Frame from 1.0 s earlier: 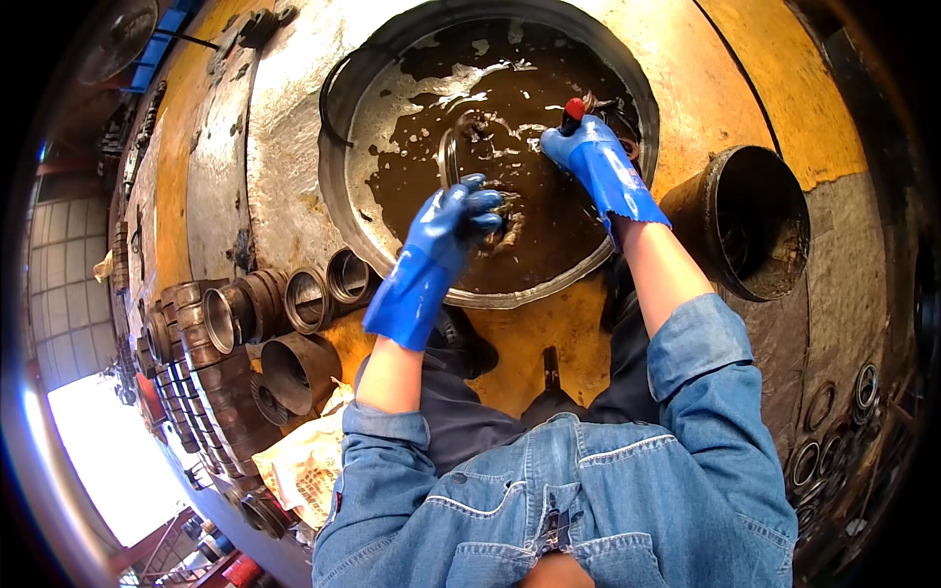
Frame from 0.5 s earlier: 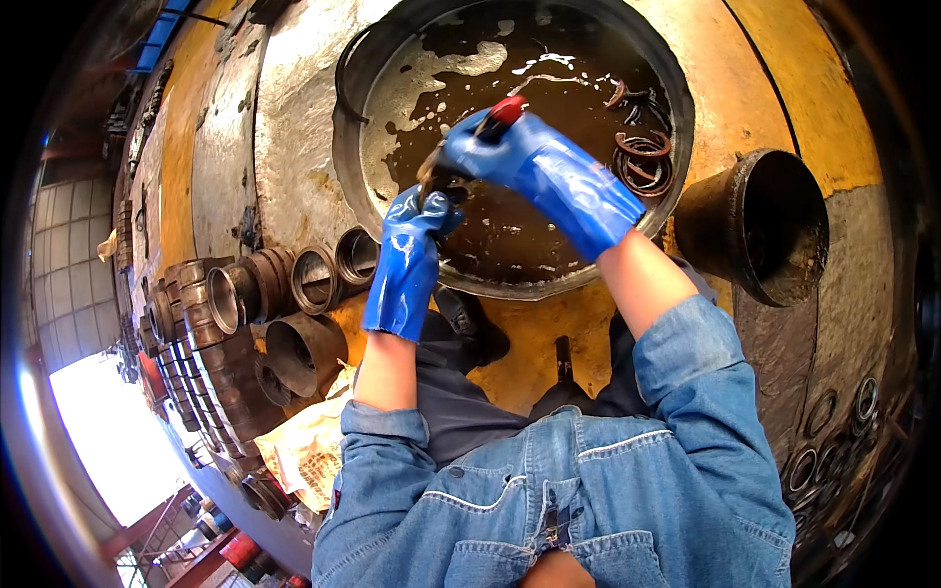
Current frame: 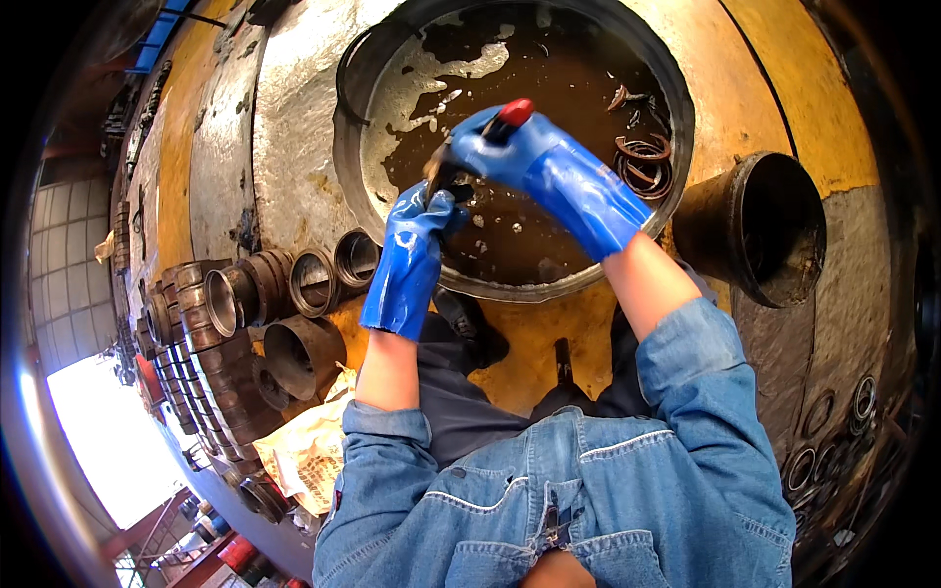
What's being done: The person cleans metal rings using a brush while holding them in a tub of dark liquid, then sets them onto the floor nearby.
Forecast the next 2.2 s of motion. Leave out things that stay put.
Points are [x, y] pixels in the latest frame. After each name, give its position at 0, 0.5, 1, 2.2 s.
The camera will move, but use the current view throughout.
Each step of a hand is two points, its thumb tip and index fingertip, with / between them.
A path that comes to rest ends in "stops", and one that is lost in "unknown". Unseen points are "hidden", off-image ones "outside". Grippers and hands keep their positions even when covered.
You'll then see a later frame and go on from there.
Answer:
brush with red-tipped handle: [490, 134] [569, 121] [591, 111] [571, 124]
large dark metal ring: [444, 184] [476, 175] stops
left hand: [450, 192]/[456, 180] [487, 175]/[500, 175] [464, 185]/[478, 182] [479, 189]/[489, 180]
right hand: [468, 147]/[470, 156] [546, 131]/[555, 143] [561, 109]/[565, 125] [552, 127]/[554, 137]

